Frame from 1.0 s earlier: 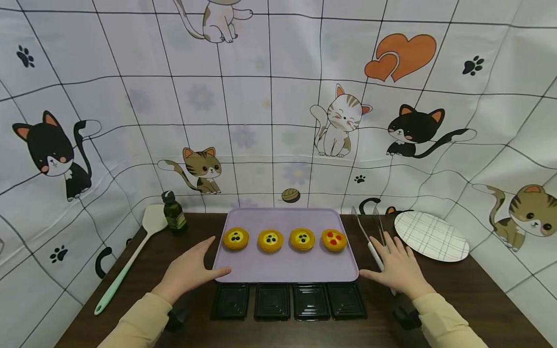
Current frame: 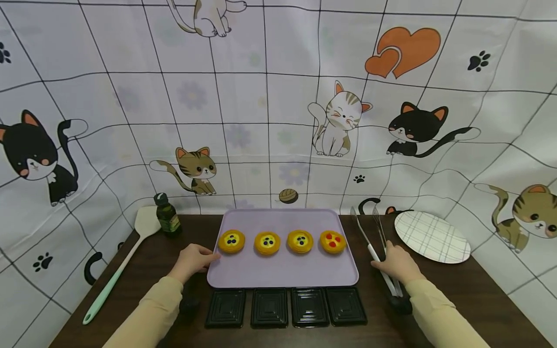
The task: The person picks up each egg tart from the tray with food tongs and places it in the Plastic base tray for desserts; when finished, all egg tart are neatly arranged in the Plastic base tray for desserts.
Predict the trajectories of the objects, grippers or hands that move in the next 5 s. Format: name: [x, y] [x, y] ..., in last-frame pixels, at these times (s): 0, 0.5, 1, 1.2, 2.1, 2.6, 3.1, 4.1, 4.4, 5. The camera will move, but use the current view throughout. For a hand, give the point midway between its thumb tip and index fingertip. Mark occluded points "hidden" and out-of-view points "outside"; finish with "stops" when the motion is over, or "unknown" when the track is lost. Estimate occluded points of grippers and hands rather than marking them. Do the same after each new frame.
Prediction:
metal food tongs with white grips: [379, 249] [378, 247] [377, 245] [376, 245] [384, 246] [389, 246] [397, 250] [376, 263] [373, 264] [369, 263]
right hand: [377, 252] [375, 248] [374, 246] [374, 245] [382, 250] [388, 251] [394, 255] [381, 268] [377, 271] [372, 269]

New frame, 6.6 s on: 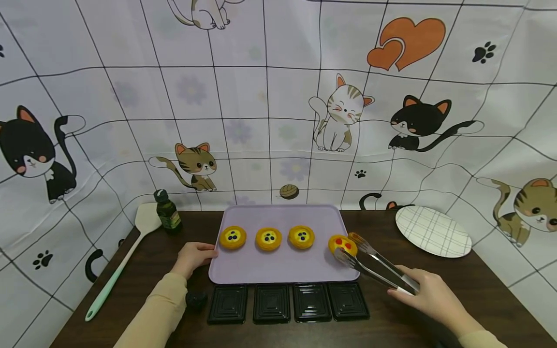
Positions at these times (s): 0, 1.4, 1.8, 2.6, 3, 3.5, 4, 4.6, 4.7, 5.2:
metal food tongs with white grips: [381, 270] [396, 314] [396, 313] [394, 301] [383, 283] [366, 265] [352, 252] [338, 247] stops
egg tart with red topping: [343, 247] [348, 290] stops
right hand: [387, 277] [403, 321] [405, 321] [400, 309] [389, 292] [373, 274] [359, 260] [345, 253] stops

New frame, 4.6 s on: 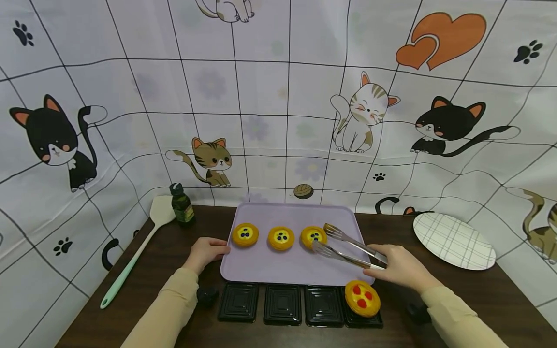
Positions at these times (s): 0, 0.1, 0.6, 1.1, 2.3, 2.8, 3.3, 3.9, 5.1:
metal food tongs with white grips: [353, 251] [352, 250] [352, 251] [355, 254] [372, 294] [375, 308] [374, 314] stops
egg tart with blueberries: [313, 238] [313, 238] [313, 238] [315, 238] [321, 273] [321, 286] [320, 293] stops
right hand: [361, 258] [360, 257] [358, 258] [362, 262] [380, 302] [383, 315] stops

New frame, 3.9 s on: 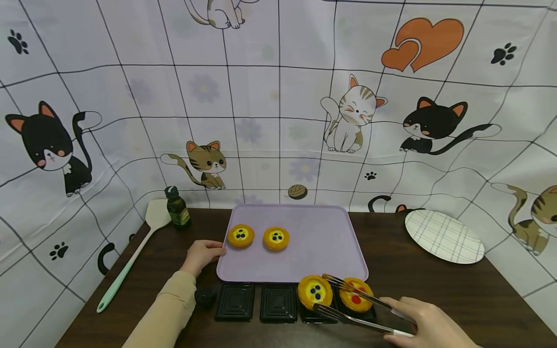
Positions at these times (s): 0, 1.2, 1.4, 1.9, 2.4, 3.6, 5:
metal food tongs with white grips: [366, 310] [366, 308] [367, 307] [367, 300] [350, 273] [314, 244] [319, 254]
right hand: [377, 315] [376, 313] [377, 312] [376, 307] [358, 280] [323, 249] [328, 259]

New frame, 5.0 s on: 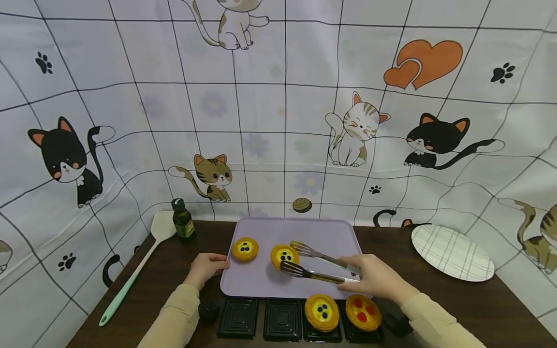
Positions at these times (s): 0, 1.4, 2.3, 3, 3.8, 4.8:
metal food tongs with white grips: [324, 267] [332, 314] [331, 318] [330, 316] [327, 305] [297, 258]
egg tart with blueberries: [285, 257] [283, 305] [282, 310] stops
right hand: [333, 273] [341, 318] [340, 319] [338, 318] [336, 308] [304, 262]

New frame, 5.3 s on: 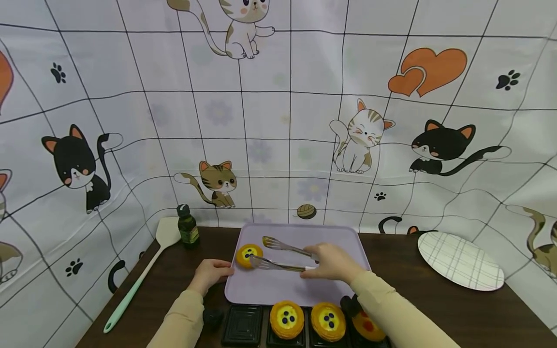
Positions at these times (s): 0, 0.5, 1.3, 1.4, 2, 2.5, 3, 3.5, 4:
metal food tongs with white grips: [292, 258] [287, 259] [287, 260] [289, 262] [296, 275] [297, 291] [292, 304] [290, 314] [291, 317]
egg tart with blueberries: [249, 256] [250, 256] [251, 256] [252, 256] [254, 268] [252, 282] [245, 299] [242, 309] [243, 314]
right hand: [298, 263] [293, 263] [294, 265] [296, 265] [304, 282] [305, 296] [301, 310] [298, 317] [299, 319]

